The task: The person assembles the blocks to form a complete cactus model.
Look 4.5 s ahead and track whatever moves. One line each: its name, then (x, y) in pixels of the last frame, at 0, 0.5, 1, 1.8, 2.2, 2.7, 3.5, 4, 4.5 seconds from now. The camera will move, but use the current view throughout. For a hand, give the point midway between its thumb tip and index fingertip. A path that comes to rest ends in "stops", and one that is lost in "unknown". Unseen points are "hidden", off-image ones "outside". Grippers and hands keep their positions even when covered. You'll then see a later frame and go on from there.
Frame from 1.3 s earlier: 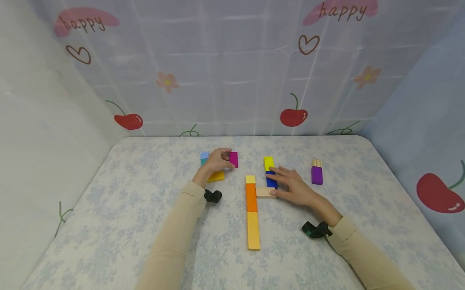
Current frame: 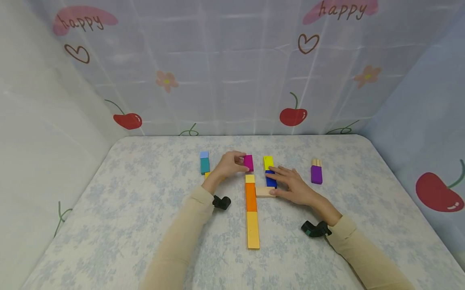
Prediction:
left hand: (250, 162) (251, 165) (251, 166) (251, 167) (251, 167) (251, 167) (251, 166) (250, 166) (235, 157)

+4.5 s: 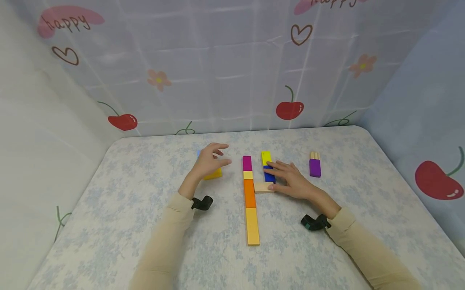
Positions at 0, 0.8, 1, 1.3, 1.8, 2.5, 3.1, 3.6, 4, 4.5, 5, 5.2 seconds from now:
left hand: (232, 154) (246, 174) (251, 180) (253, 185) (253, 186) unknown

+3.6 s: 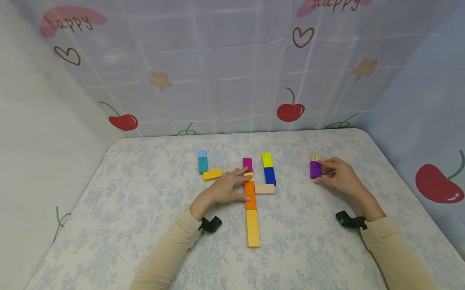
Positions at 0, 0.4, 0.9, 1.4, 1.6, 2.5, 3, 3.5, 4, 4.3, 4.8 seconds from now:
purple rectangular block: (315, 169) (315, 169) (314, 170) (312, 168) (310, 166) (281, 148) (262, 142) (251, 145) (249, 149) stops
right hand: (319, 171) (320, 170) (320, 171) (318, 169) (316, 166) (285, 147) (266, 142) (255, 145) (252, 149) stops

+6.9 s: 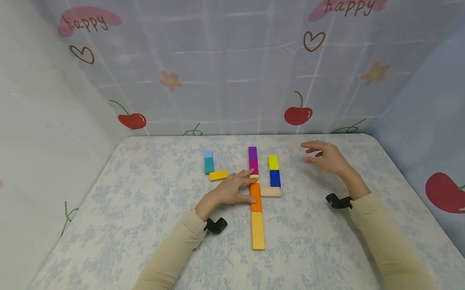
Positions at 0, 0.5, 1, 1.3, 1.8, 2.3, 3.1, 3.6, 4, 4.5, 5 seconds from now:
small ridged natural wood block: (321, 161) (321, 161) (321, 161) (321, 162) (321, 161) (321, 161) (297, 142) (280, 135) (266, 133) (253, 136) (252, 141)
right hand: (305, 152) (322, 151) (326, 157) (326, 159) (326, 160) (326, 160) (302, 142) (286, 135) (270, 132) (257, 135) (257, 140)

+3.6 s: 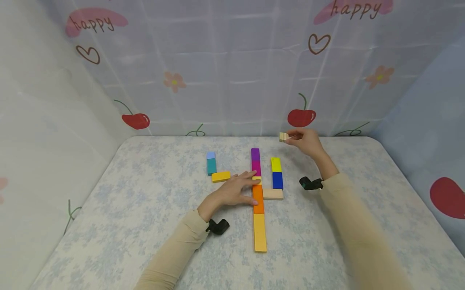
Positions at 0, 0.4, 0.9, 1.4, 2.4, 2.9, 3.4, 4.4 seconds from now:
small ridged natural wood block: (283, 137) (269, 135) (255, 138) (255, 142) stops
right hand: (289, 137) (273, 134) (260, 137) (260, 142) (260, 144) (260, 145) (260, 144) (275, 148)

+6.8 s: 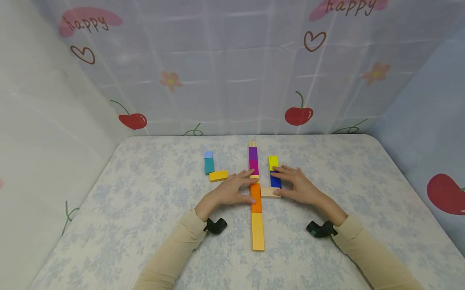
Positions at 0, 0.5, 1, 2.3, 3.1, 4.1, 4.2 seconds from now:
golden yellow rectangular block: (219, 176) (219, 176) (219, 176) (219, 176) (221, 175) (238, 169) (239, 170)
left hand: (260, 191) (253, 182) (225, 173) (215, 177) (216, 176) (233, 169) (234, 170)

